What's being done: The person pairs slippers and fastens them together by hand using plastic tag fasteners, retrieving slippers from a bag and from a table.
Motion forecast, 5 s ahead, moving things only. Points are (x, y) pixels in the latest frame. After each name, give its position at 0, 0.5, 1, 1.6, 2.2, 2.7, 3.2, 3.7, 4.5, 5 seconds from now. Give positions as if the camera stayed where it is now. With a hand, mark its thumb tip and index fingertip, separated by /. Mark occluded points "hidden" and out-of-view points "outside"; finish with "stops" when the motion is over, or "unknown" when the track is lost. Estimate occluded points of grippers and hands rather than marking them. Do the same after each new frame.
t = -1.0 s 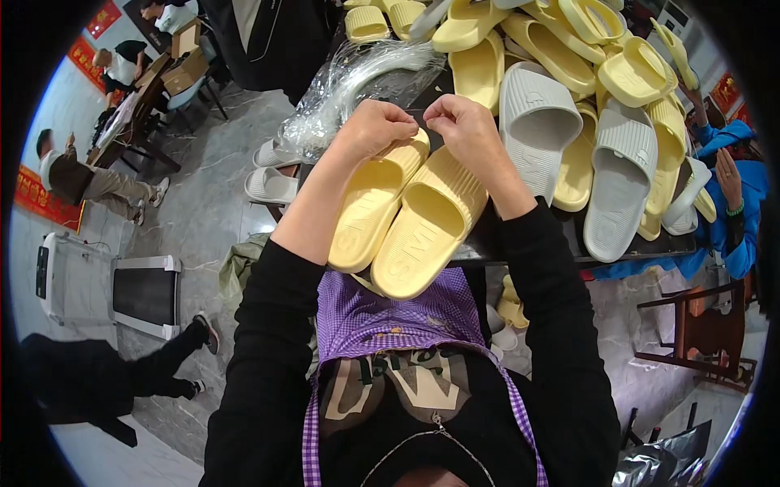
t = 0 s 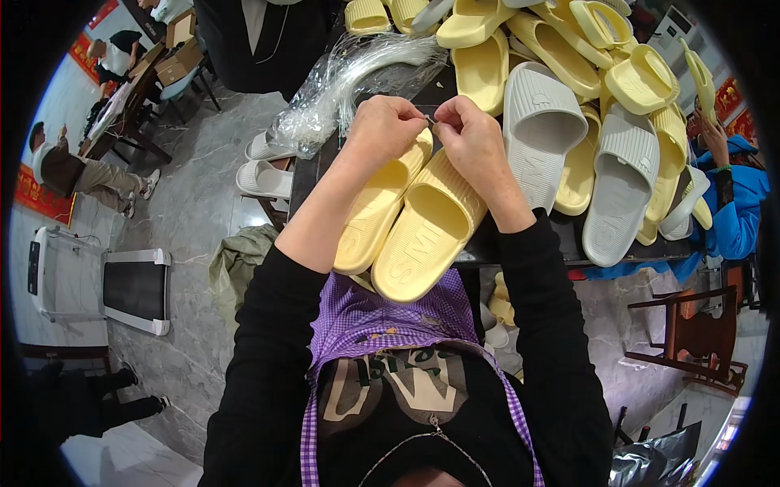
yellow slipper: (379, 207) (379, 207) (379, 207) (379, 207) (379, 207) (379, 207) (379, 207) (362, 192) (358, 198) (422, 165)
yellow slipper: (431, 226) (431, 226) (431, 226) (431, 226) (431, 226) (431, 226) (431, 226) (432, 219) (436, 217) (540, 109)
clear plastic tag fastener: (430, 119) (432, 121) (434, 120) (441, 123) (438, 124) (438, 130) (414, 100) hidden hidden hidden
left hand: (422, 123)/(419, 125) (418, 118)/(415, 116) (425, 122)/(421, 125) (430, 132)/(431, 132) (431, 124)/(432, 127) (432, 136)/(434, 140) (401, 105)/(401, 98) (325, 257)/(307, 218) (372, 259)/(374, 236) (368, 264)/(372, 248)
right hand: (440, 124)/(444, 117) (441, 123)/(445, 115) (443, 122)/(449, 113) (454, 120)/(455, 110) (448, 125)/(453, 114) (448, 127)/(450, 116) (484, 140)/(485, 133) (450, 274)/(445, 262) (448, 268)/(439, 256) (572, 148)/(534, 134)

